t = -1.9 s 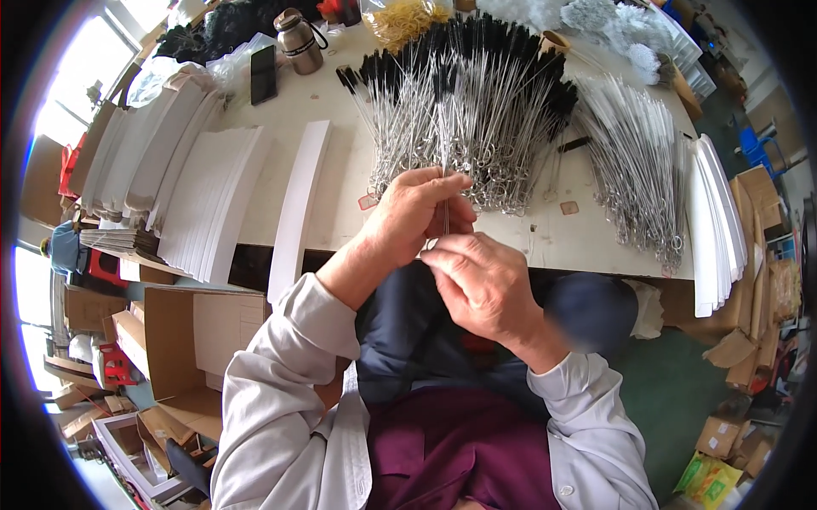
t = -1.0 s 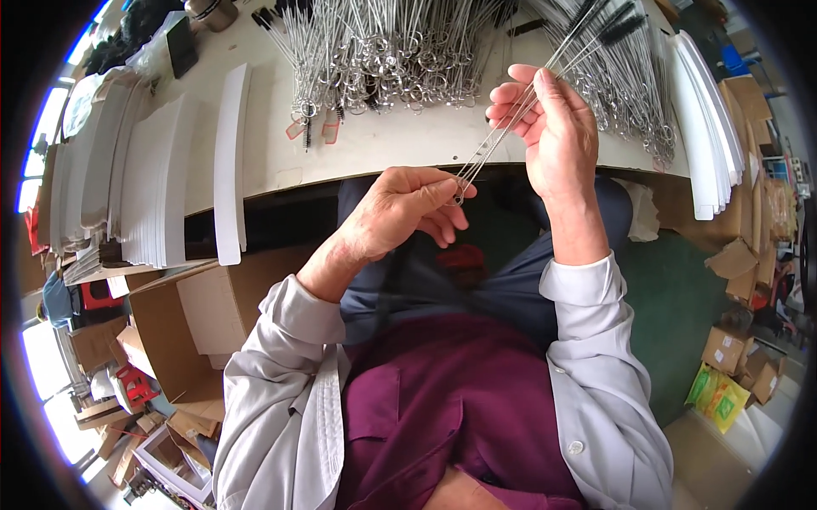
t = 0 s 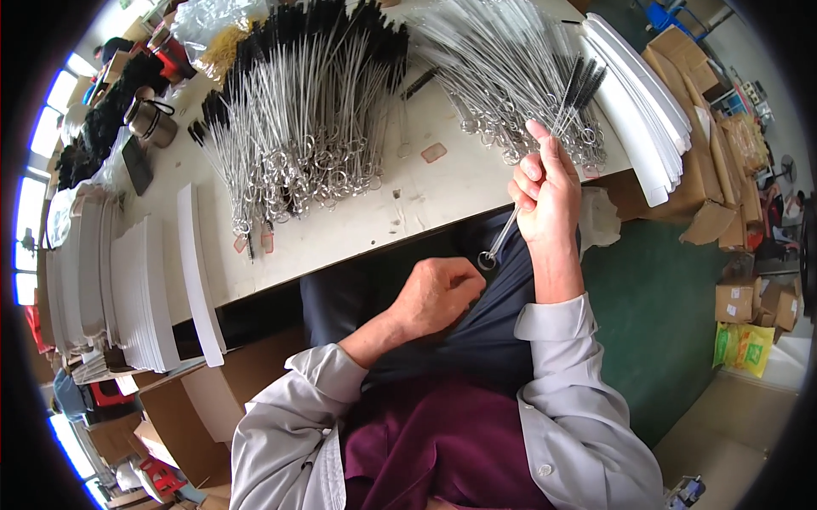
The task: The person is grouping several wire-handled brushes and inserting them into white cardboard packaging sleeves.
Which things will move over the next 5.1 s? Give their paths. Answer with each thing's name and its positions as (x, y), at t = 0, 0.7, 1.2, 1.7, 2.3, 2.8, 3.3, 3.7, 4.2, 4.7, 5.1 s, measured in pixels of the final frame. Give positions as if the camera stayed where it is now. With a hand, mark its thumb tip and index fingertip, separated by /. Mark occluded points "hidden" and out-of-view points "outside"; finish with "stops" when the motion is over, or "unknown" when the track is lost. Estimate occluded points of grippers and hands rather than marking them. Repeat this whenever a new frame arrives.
bunch of black-bristled wire brushes: (543, 159) (539, 148) (503, 109) (498, 115) (482, 124) (375, 193) (373, 230) (381, 237) (361, 258) (339, 317) (345, 314)
bunch of white-bristled wire brushes: hidden hidden (451, 101) (458, 120) (341, 243) (353, 218) (371, 240) (382, 240) (363, 261) (340, 319) (346, 316)
long white cardboard sleeve: (197, 277) (197, 277) (197, 277) (197, 277) (197, 277) (197, 277) (197, 277) (197, 277) (194, 258) (206, 252) (195, 264)
left hand: (478, 279)/(478, 284) (462, 128)/(459, 126) (459, 141)/(457, 142) (430, 183)/(444, 171) (241, 39)/(272, 44) (249, 79)/(264, 77) (278, 163)/(283, 160) (263, 253)/(252, 241) (199, 258)/(203, 272) (200, 235)/(211, 211) (184, 250)/(194, 224)
right hand: (552, 137)/(528, 127) (532, 144)/(512, 144) (500, 92)/(477, 98) (495, 93)/(476, 98) (472, 96)/(443, 109) (366, 184)/(338, 224) (388, 232)/(371, 262) (388, 245)/(381, 263) (372, 267)/(373, 279) (360, 325)/(360, 334) (363, 323)/(365, 332)

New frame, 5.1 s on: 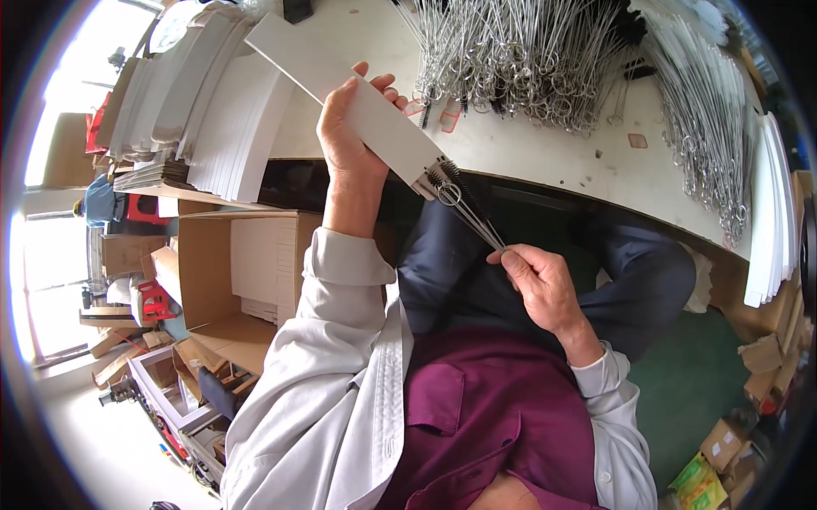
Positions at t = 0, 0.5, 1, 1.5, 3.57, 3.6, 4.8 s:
bunch of black-bristled wire brushes: (488, 233) (490, 239) (495, 231) (482, 236) (548, 256) (561, 249) (541, 250)
bunch of white-bristled wire brushes: (488, 236) (490, 241) (495, 233) (482, 238) (545, 260) (550, 256) (539, 259)
long white cardboard sleeve: (351, 102) (353, 106) (348, 111) (342, 124) (493, 259) (496, 257) (509, 266)
left hand: (350, 81)/(366, 65) (349, 86)/(372, 70) (345, 90)/(368, 77) (336, 105)/(356, 92) (487, 279)/(496, 236) (488, 280)/(495, 237) (499, 281)/(508, 242)
right hand: (506, 252)/(493, 261) (510, 256)/(498, 271) (509, 246)/(499, 261) (497, 254)/(486, 268) (539, 243)/(556, 211) (555, 232)/(571, 209) (542, 243)/(541, 233)

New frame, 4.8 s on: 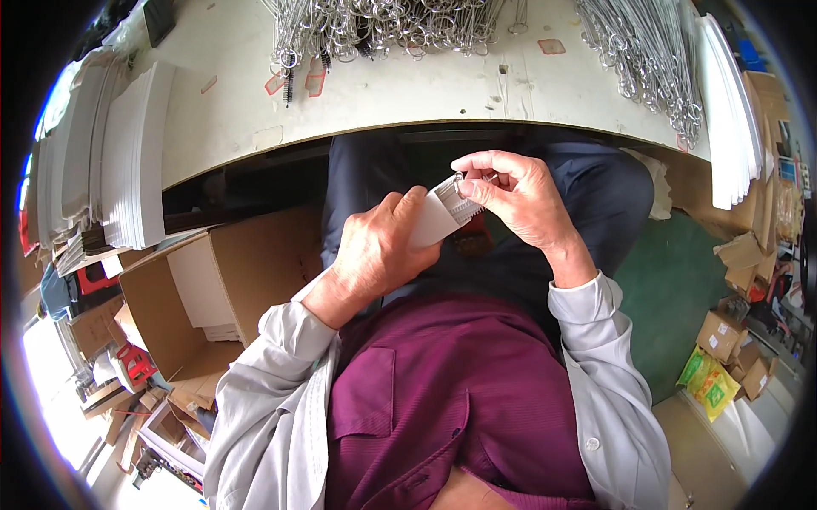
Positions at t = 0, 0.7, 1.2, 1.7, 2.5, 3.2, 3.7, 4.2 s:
left hand: (427, 238)/(423, 194) (433, 238)/(425, 193) (433, 235)/(420, 189) (443, 241)/(435, 182) (441, 236)/(426, 188) (443, 231)/(428, 189) (442, 235)/(428, 193) (433, 228)/(416, 185)
right hand: (461, 185)/(458, 174) (447, 193)/(452, 184) (437, 230)/(442, 187) (462, 218)/(447, 202) (449, 212)/(446, 206) (444, 198)/(451, 203) (445, 199)/(450, 205) (418, 226)/(424, 180)

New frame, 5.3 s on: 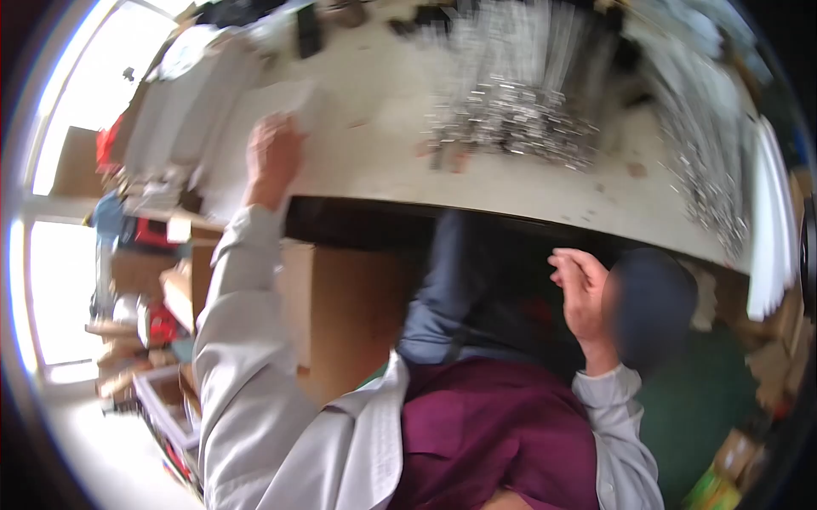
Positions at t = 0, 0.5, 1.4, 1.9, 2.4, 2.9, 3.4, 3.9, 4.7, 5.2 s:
long white cardboard sleeve: hidden (758, 211) (761, 216) (600, 207) (538, 232) (520, 249) (520, 251) (498, 265) (471, 251) (472, 252)
left hand: (300, 136)/(290, 125) (360, 158)/(351, 135) (375, 160)/(371, 149) (529, 250)/(559, 215) (545, 270)/(594, 241) (521, 269)/(567, 231) (523, 262)/(562, 233) (495, 306)/(530, 248) (496, 265)/(529, 221) (494, 266)/(523, 231)
right hand: (564, 256)/(556, 250) (732, 270)/(750, 258) (758, 275)/(774, 267) (653, 291)/(636, 257) (606, 267)/(565, 275) (604, 251)/(561, 270) (604, 250)/(559, 273) (553, 315)/(552, 268) (545, 280)/(568, 251) (568, 266)/(549, 264)

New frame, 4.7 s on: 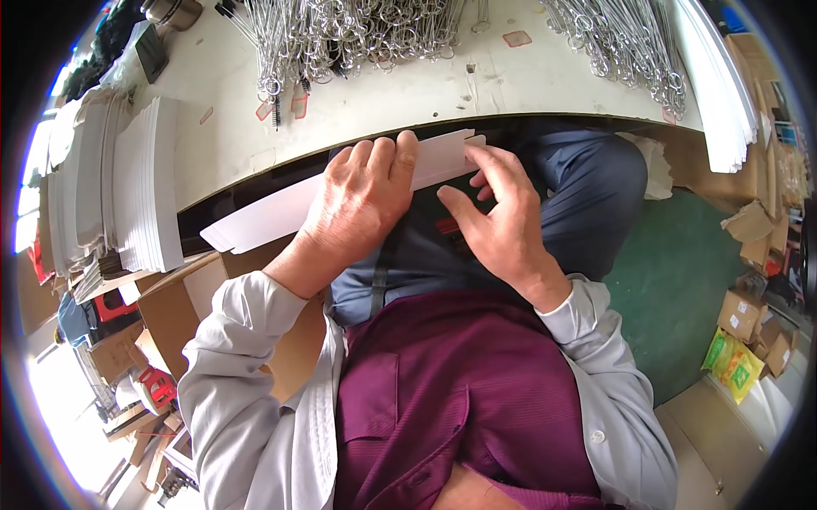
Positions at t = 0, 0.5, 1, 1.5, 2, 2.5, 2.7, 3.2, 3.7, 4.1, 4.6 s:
long white cardboard sleeve: (347, 189) (347, 190) (366, 192) (377, 173) (384, 138) (394, 109) (403, 116) (400, 114) (394, 188) (411, 181) (416, 211)
left hand: (394, 193)/(409, 133) (390, 194)/(403, 145) (412, 201)/(417, 150) (392, 191)/(387, 139) (379, 168)/(367, 103) (395, 134)/(375, 85) (413, 151)/(391, 93) (304, 166)/(302, 117) (401, 220)/(387, 160) (416, 224)/(386, 178) (429, 234)/(417, 177)
right hand: (450, 193)/(470, 152) (468, 169)/(451, 173) (451, 205)/(450, 143) (457, 188)/(450, 127) (466, 154)/(448, 91) (467, 119)/(450, 71) (439, 149)/(427, 89) (493, 122)/(497, 63) (435, 178)/(416, 146) (448, 188)/(457, 147) (427, 221)/(430, 219)

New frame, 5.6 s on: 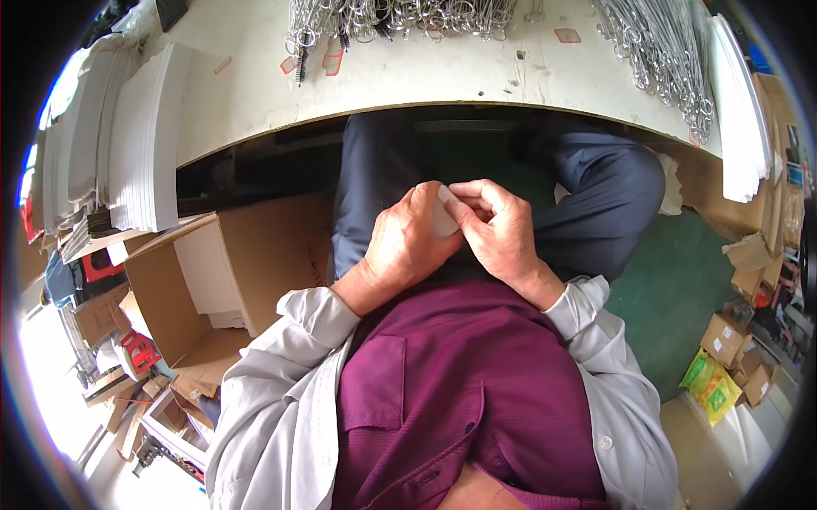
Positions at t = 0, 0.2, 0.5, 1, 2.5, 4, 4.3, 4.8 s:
long white cardboard sleeve: (443, 213) (450, 211) (453, 215) (441, 207) (226, 119) (222, 63) stops
left hand: (458, 222)/(441, 187) (460, 227)/(446, 188) (460, 230)/(449, 190) (452, 222)/(433, 179) (244, 53)/(216, 71) outside outside outside
right hand: (450, 200)/(450, 192) (461, 194)/(464, 195) (464, 192)/(467, 204) (443, 222)/(447, 181) (495, 135)/(495, 125) outside outside (549, 49)/(555, 27)

